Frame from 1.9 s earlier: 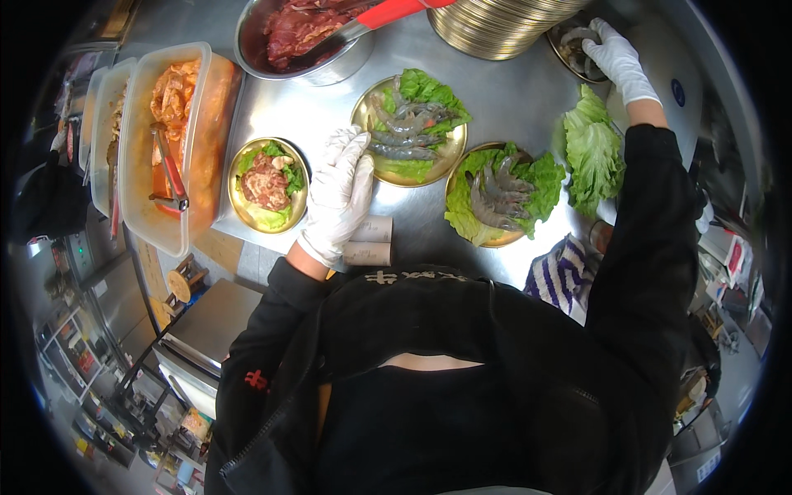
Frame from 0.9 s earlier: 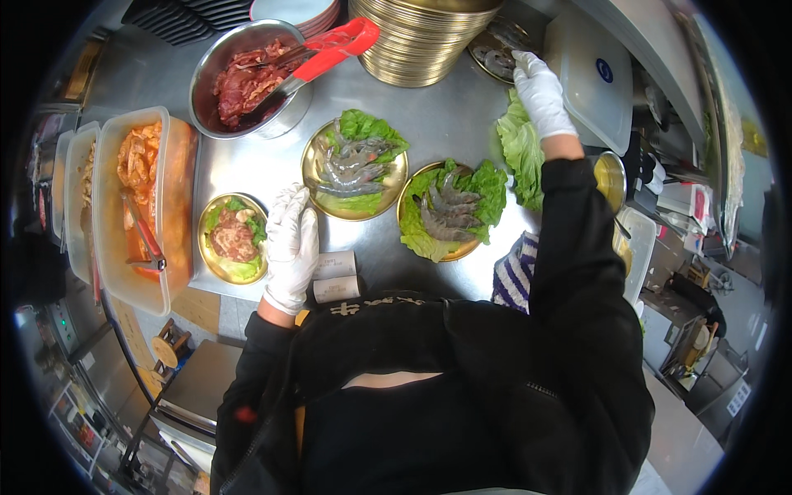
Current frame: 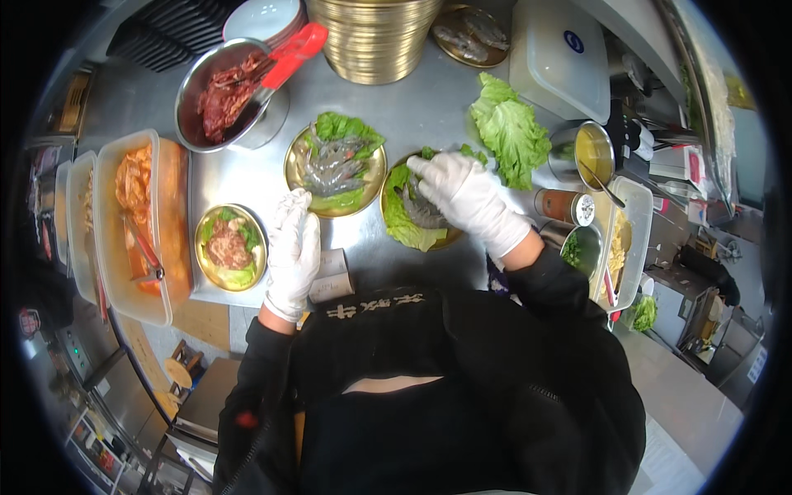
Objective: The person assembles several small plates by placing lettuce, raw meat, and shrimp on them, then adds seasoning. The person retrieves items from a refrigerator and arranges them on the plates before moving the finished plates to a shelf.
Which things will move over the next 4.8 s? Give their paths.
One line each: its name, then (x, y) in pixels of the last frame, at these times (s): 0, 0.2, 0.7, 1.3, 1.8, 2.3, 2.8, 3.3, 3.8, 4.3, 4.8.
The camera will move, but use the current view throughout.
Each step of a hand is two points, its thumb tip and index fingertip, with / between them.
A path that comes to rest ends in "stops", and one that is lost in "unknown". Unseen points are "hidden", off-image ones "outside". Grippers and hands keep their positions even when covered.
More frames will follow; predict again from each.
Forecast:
gold plate of shrimp and lettuce: (335, 166) (335, 166) (335, 166) (335, 166) (335, 166) (335, 166) (335, 166) (324, 185) (413, 176) outside outside
gold plate of shrimp and lettuce: (427, 203) (427, 203) (427, 203) (427, 203) (427, 203) (428, 199) (632, 99) outside hidden hidden hidden
raw shrimp: hidden (463, 41) (476, 50) (422, 184) (426, 163) hidden hidden hidden hidden hidden hidden
left hand: (309, 224)/(307, 198) (303, 222)/(301, 195) (294, 226)/(289, 201) (319, 229)/(319, 203) (282, 201)/(275, 182) (299, 167)/(302, 168) (291, 173)/(295, 172) (287, 204)/(295, 198) (344, 190)/(354, 176) (290, 225)/(303, 210) (285, 256)/(290, 243)
right hand: (426, 177)/(417, 152) (432, 158)/(428, 130) (482, 41)/(483, 31) (444, 205)/(436, 182) (481, 189)/(482, 178) (460, 198)/(458, 194) (645, 134)/(643, 126) outside (465, 186)/(448, 176) outside outside

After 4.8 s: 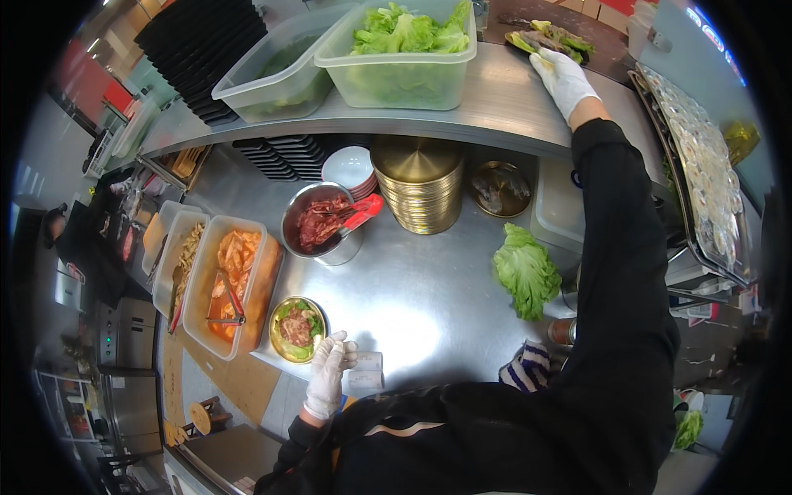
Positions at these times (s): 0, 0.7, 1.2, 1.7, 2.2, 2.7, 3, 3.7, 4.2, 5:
white paper order tickets: (365, 370) (365, 370) (380, 357) (545, 154) (532, 90) (519, 44) (519, 44) hidden hidden hidden
white paper order tickets: (654, 256) (654, 256) (654, 256) (654, 256) (654, 256) (654, 256) (654, 256) (542, 241) (428, 315) (419, 328)
left hand: (338, 344)/(344, 337) (330, 374)/(334, 367) (359, 360)/(367, 353) (381, 336)/(373, 317) (376, 340)/(370, 322) (370, 335)/(366, 317) (370, 333)/(365, 316) (379, 333)/(373, 315) (388, 342)/(386, 323) (396, 344)/(394, 319)
right hand: (533, 50)/(534, 44) (409, 339)/(413, 342) (396, 345)/(400, 347) (572, 145)/(571, 146) (549, 56)/(542, 54) (576, 268)/(569, 270) (663, 267)/(669, 260) (560, 254)/(567, 232) (435, 330)/(456, 297) (519, 383)/(540, 360)

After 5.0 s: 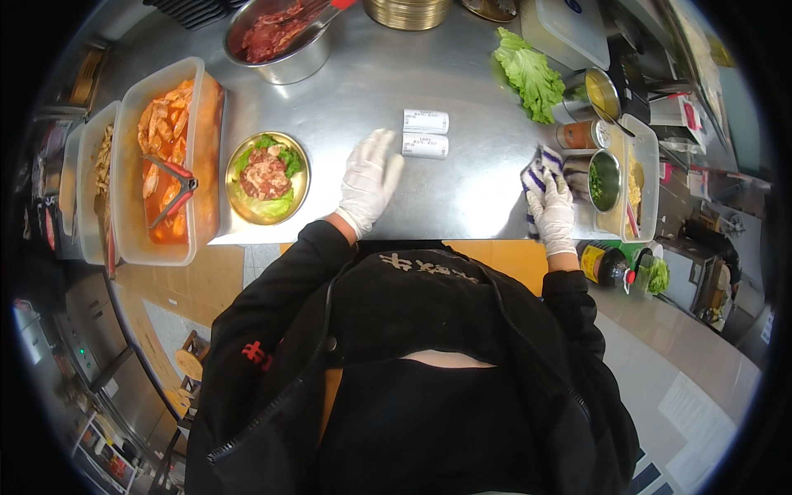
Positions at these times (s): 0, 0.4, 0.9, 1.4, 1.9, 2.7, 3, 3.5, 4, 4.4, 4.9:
white paper order tickets: (426, 134) (415, 128) (313, 244) (317, 238) (404, 150) stops
purple and white striped cloth: (542, 183) (492, 135) (355, 100) (423, 176) (551, 238) (535, 191) stops
round gold plate: hidden hidden hidden hidden hidden hidden hidden outside outside (296, 86) (233, 142)
left hand: (401, 159)/(389, 130) (408, 129)/(399, 132) (291, 262)/(293, 259) (291, 245)/(296, 237) (385, 129)/(392, 131) (376, 193)/(362, 160) (375, 197)/(358, 168) (373, 191)/(356, 170) (357, 166)/(343, 143) (233, 101)/(278, 66) (177, 163)/(204, 135)
right hand: (531, 195)/(547, 171) (496, 107)/(504, 94) (337, 110)/(318, 96) (415, 193)/(401, 208) (561, 241)/(552, 225) (411, 128)/(409, 134) (456, 96)/(451, 99) outside outside (400, 82)/(364, 72) unknown

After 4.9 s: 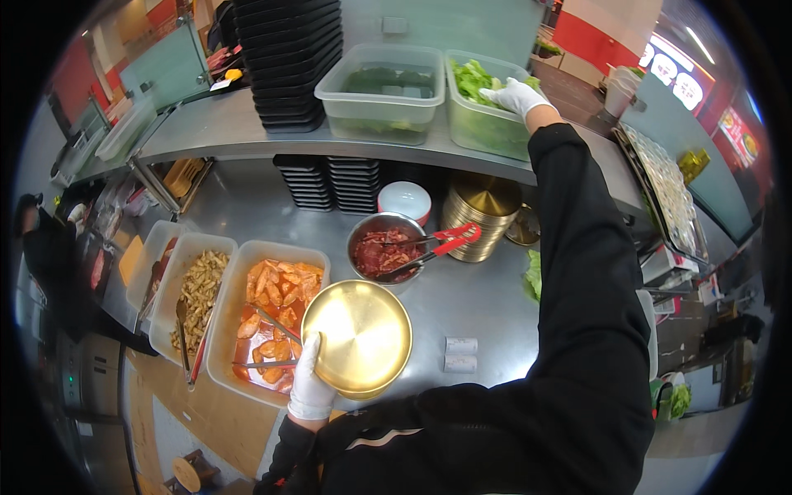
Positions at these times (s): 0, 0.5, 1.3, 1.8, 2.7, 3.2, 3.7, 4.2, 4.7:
round gold plate: (356, 335) (366, 329) (411, 361) (470, 382) (398, 463) (383, 482) (343, 479) outside outside
green lettuce leaf: hidden (519, 71) (410, 354) (492, 379) (385, 465) (370, 489) (335, 483) outside outside
stainless steel refrigerator door: hidden hidden hidden hidden (356, 410) (356, 410) (353, 398) (351, 389) (356, 399)
left hand: (311, 336)/(329, 321) (320, 327)/(342, 312) (374, 360)/(391, 345) (457, 399)/(455, 382) (389, 482)/(380, 464) outside/(364, 482) outside/(333, 483) outside outside
right hand: (478, 94)/(508, 83) (519, 62)/(519, 54) (427, 386)/(414, 378) (509, 409)/(503, 391) (417, 492)/(399, 479) outside (422, 439)/(415, 429) (422, 396)/(417, 390) (418, 426)/(412, 426)

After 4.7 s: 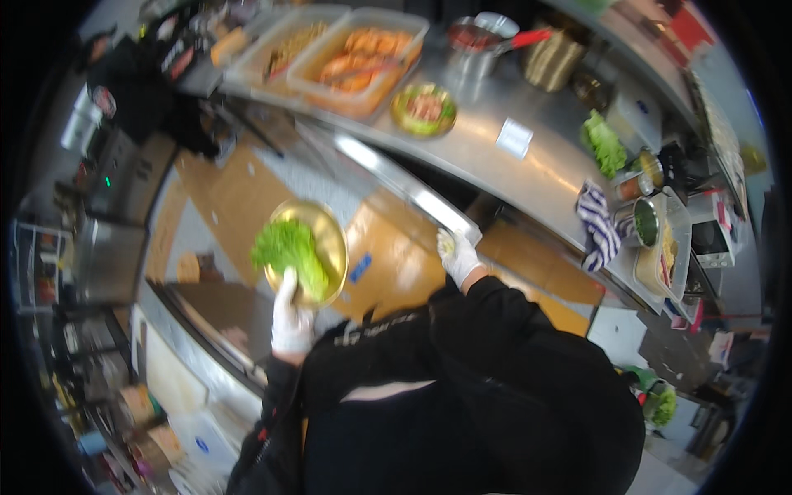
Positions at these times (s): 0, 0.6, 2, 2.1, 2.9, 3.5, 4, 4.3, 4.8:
round gold plate: (304, 252) (324, 260) (379, 251) (378, 248) (368, 226) (377, 230) (377, 236) (378, 236) (371, 233)
green lettuce leaf: (291, 254) (312, 262) (374, 253) (373, 251) (364, 226) (374, 230) (374, 236) (374, 236) (368, 233)
stainless steel refrigerator door: (398, 186) (308, 210) (272, 249) stops
translucent container lid with blue sticker: hidden hidden (382, 137) (380, 139) (424, 156) (448, 171) (436, 171) (444, 174) (373, 190)
left hand: (289, 275)/(293, 258) (313, 272)/(307, 262) (371, 259)/(372, 254) (370, 257)/(371, 252) (359, 237)/(360, 230) (367, 240)/(367, 231) (368, 245)/(368, 236) (368, 245)/(368, 236) (360, 242)/(364, 235)
right hand: (447, 232)/(441, 231) (351, 306)/(342, 286) (425, 151)/(428, 155) (423, 152)/(426, 156) (473, 183)/(469, 180) (484, 198)/(482, 198) (483, 189)/(487, 181) (476, 194)/(484, 187) (407, 152)/(405, 138)

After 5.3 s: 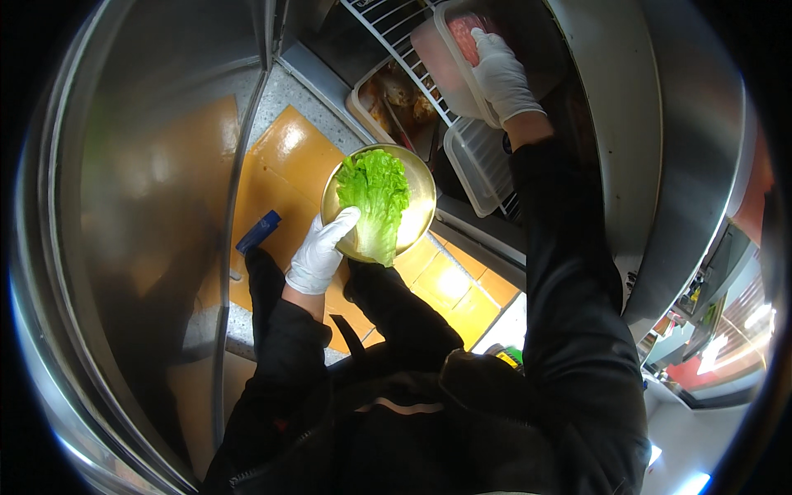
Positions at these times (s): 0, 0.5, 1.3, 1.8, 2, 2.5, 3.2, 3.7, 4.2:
round gold plate: (379, 202) (378, 202) (376, 199) (367, 193) (365, 191) (350, 186) (353, 191) (356, 186) (358, 186)
green lettuce leaf: (374, 200) (373, 200) (371, 197) (362, 188) (359, 186) (333, 182) (340, 189) (340, 182) (340, 175)
pink meat slices on plastic film: (470, 38) (469, 38) (526, 36) (493, 125) (464, 143) (353, 194) (358, 200) (353, 201) (353, 208)
left hand: (351, 213)/(357, 196) (350, 212)/(357, 196) (346, 208)/(353, 192) (332, 200)/(343, 186) (331, 203)/(337, 186) (326, 197)/(326, 175) (341, 208)/(330, 181) (343, 208)/(340, 189) (343, 210)/(337, 186)
right hand: (462, 64)/(476, 29) (468, 54)/(478, 31) (524, 42)/(537, 33) (508, 126)/(502, 101) (484, 153)/(481, 112) (396, 188)/(393, 160) (381, 184)/(382, 159) (365, 217)/(375, 171) (367, 221)/(367, 171)

